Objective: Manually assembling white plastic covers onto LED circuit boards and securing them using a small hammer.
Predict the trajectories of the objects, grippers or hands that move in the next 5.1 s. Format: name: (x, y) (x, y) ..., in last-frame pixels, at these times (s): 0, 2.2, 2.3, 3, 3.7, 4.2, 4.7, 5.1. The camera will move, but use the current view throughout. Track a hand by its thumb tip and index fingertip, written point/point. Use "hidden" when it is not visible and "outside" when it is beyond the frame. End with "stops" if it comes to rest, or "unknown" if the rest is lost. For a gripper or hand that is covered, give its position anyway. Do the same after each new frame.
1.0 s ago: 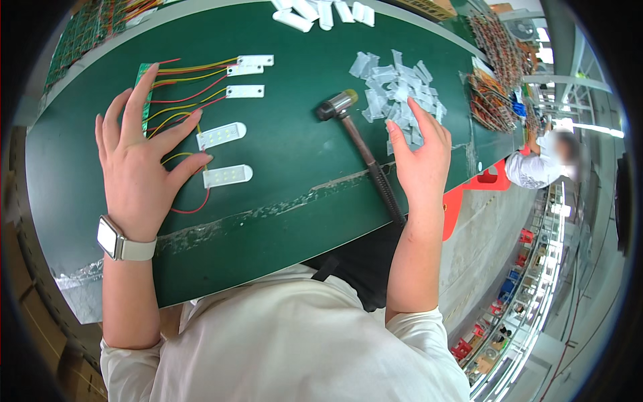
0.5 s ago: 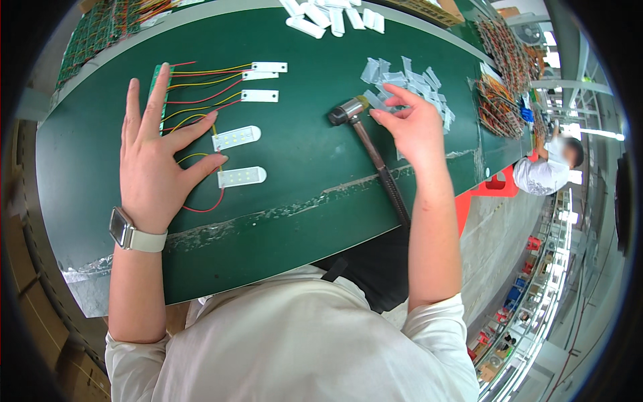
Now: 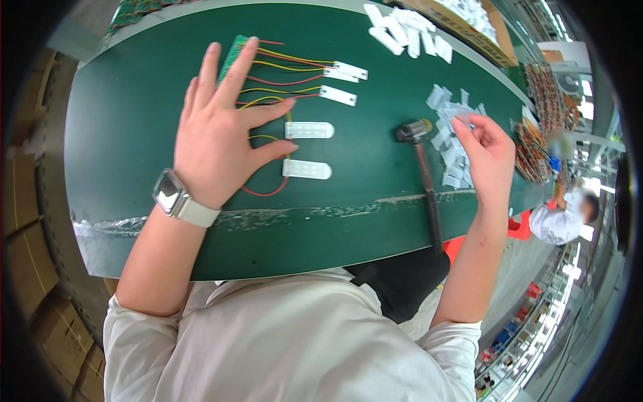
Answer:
small hammer with black grip: (425, 179) (425, 179) (425, 179) (425, 179) (425, 179) (425, 163) (347, 166) (364, 172)
translucent plastic cover: (463, 120) (361, 123) (339, 126) (307, 129) stops
right hand: (452, 126)/(455, 120) (357, 133)/(364, 117) (337, 135)/(343, 117) (307, 140)/(312, 124) (432, 205)/(447, 196) (416, 219)/(400, 209) (371, 218)/(373, 200) (384, 233)/(385, 212)

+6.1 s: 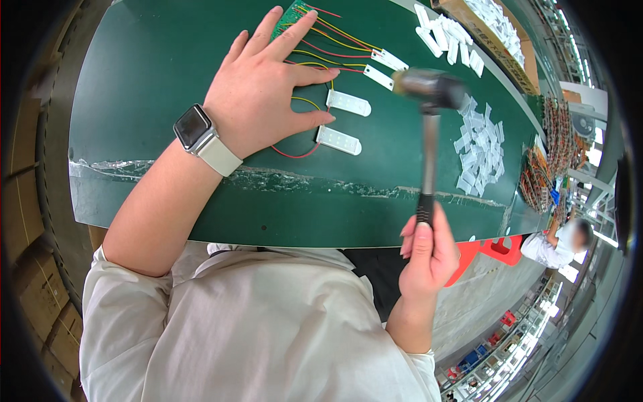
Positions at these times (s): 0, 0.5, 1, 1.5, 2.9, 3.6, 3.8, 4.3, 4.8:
small hammer with black grip: (429, 153) (420, 154) (383, 155) (443, 250) (468, 332) (511, 331) (529, 206) (507, 189) (495, 164)
white plastic housing: hidden hidden hidden (436, 40) (412, 41) (393, 115) (368, 105) (399, 107) (407, 128)
left hand: (314, 109)/(332, 71) (308, 113)/(324, 69) (276, 66)/(291, 45) (282, 69)/(295, 49) (396, 40)/(400, 31) (378, 110)/(377, 98) (360, 99)/(350, 95) (383, 91)/(369, 82) (403, 109)/(383, 95)
right hand: (412, 219)/(416, 193) (404, 218)/(411, 192) (391, 211)/(405, 185) (396, 251)/(399, 264) (455, 308)/(442, 311) (505, 281)/(496, 277) (471, 198)/(465, 201) (434, 171)/(431, 173) (396, 153)/(399, 143)

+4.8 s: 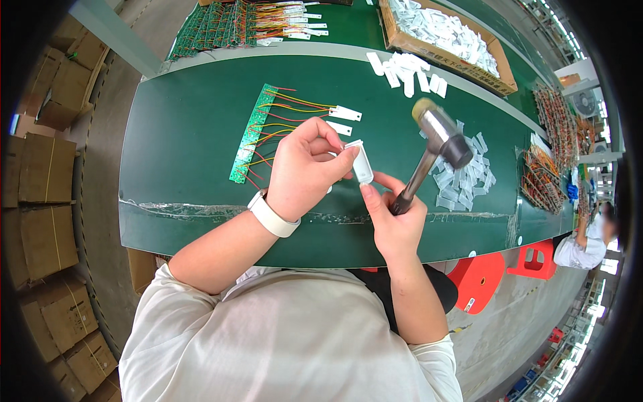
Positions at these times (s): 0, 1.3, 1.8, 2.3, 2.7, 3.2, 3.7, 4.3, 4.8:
small hammer with black grip: (422, 169) (360, 123) (362, 120) (391, 128) stops
green circuit strip with wired LED boards: (251, 133) (251, 133) (248, 123) (248, 120) (247, 115) (246, 119) (242, 117) (249, 118) (249, 120)
white plastic housing: (361, 163) (357, 153) (355, 145) (354, 152) (349, 150) (352, 152) (353, 147) (338, 140) (336, 139)
left hand: (355, 149)/(338, 142) (318, 134)/(312, 126) (321, 132)/(313, 127) (314, 133)/(306, 128) (309, 123)/(305, 118) (311, 134)/(305, 130) (307, 125)/(303, 124) (310, 136)/(305, 134) (316, 139)/(313, 132)
right hand: (362, 184)/(369, 177) (364, 156)/(376, 164) (369, 145)/(381, 159) (374, 153)/(379, 138) (357, 159)/(362, 146) (359, 161)/(365, 147) (360, 158)/(365, 142) (341, 150)/(345, 131) (340, 151)/(343, 142)

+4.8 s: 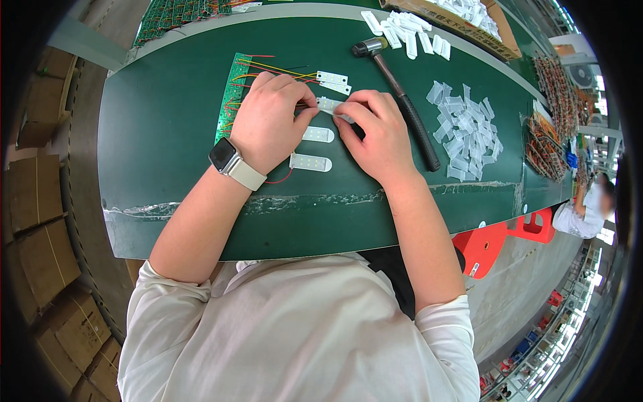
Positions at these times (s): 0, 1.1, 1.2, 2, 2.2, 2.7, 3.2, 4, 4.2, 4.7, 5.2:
green circuit strip with wired LED boards: (229, 98) (238, 91) (238, 91) (240, 95) (242, 94) (243, 83) (255, 67) (267, 56) (271, 52) (278, 45) (273, 54)
left hand: (310, 110)/(306, 103) (315, 107)/(310, 96) (315, 108)/(310, 96) (318, 107)/(316, 96) (317, 109)/(317, 96) (303, 112)/(304, 107) (301, 112)/(312, 92) (308, 118)/(314, 92) (308, 117)/(314, 90) (307, 115)/(314, 88) (308, 124)/(316, 86)
right hand: (338, 121)/(342, 111) (337, 123)/(342, 114) (336, 124)/(340, 113) (338, 123)/(338, 114) (338, 122)/(338, 114) (339, 124)/(335, 116) (335, 120)/(329, 112) (337, 125)/(324, 112) (341, 119)/(328, 109) (341, 118)/(327, 106) (407, 121)/(409, 103)

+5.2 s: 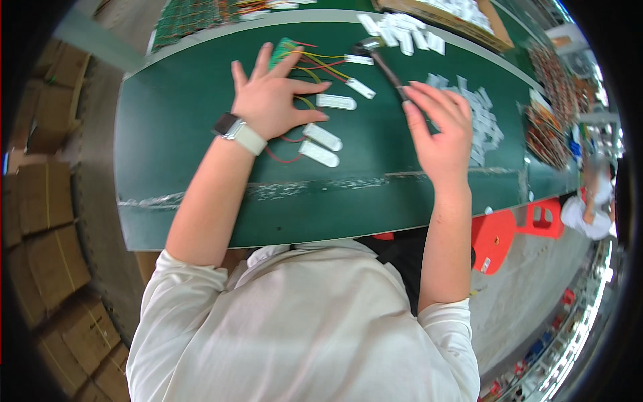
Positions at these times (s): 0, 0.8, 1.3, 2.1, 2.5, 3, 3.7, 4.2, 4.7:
small hammer with black grip: (398, 86) (398, 86) (398, 86) (398, 86) (398, 86) (398, 86) (398, 86) (398, 86) (414, 96)
translucent plastic cover: hidden (452, 103) (413, 104) (359, 120) (368, 126) (335, 101) (331, 101) (333, 107) (333, 107)
right hand: (403, 109)/(403, 92) (451, 112)/(456, 102) (420, 119)/(416, 97) (369, 133)/(364, 119) (370, 138)/(375, 123) (339, 110)/(344, 97) (334, 108)/(336, 96) (364, 99)/(374, 83) (418, 128)/(411, 129)

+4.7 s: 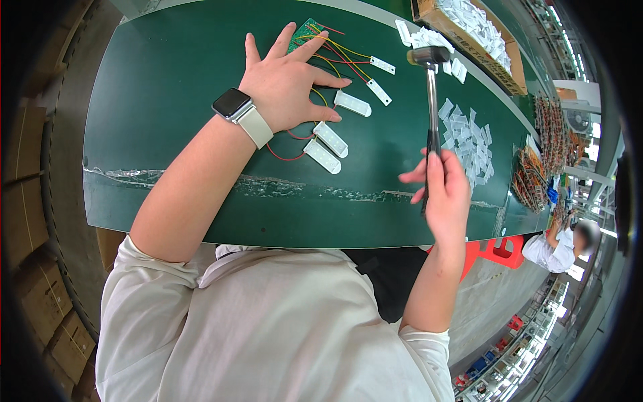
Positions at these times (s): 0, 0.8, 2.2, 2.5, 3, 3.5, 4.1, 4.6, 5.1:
small hammer with black grip: (433, 121) (426, 144) (432, 168) stops
green circuit strip with wired LED boards: (302, 37) (302, 37) (302, 37) (302, 37) (302, 37) (302, 37) (302, 37) (270, 65) (238, 98)
white plastic housing: hidden hidden (432, 65) (432, 65) (443, 77) (390, 166) (387, 121) (384, 111) (355, 89)
right hand: (429, 154)/(420, 151) (418, 195)/(416, 179) (429, 186)/(441, 172) (429, 107)/(434, 91) (438, 88)/(451, 66) (384, 175)/(396, 153) (382, 127)/(385, 115) (383, 118)/(383, 104) (352, 99)/(363, 64)

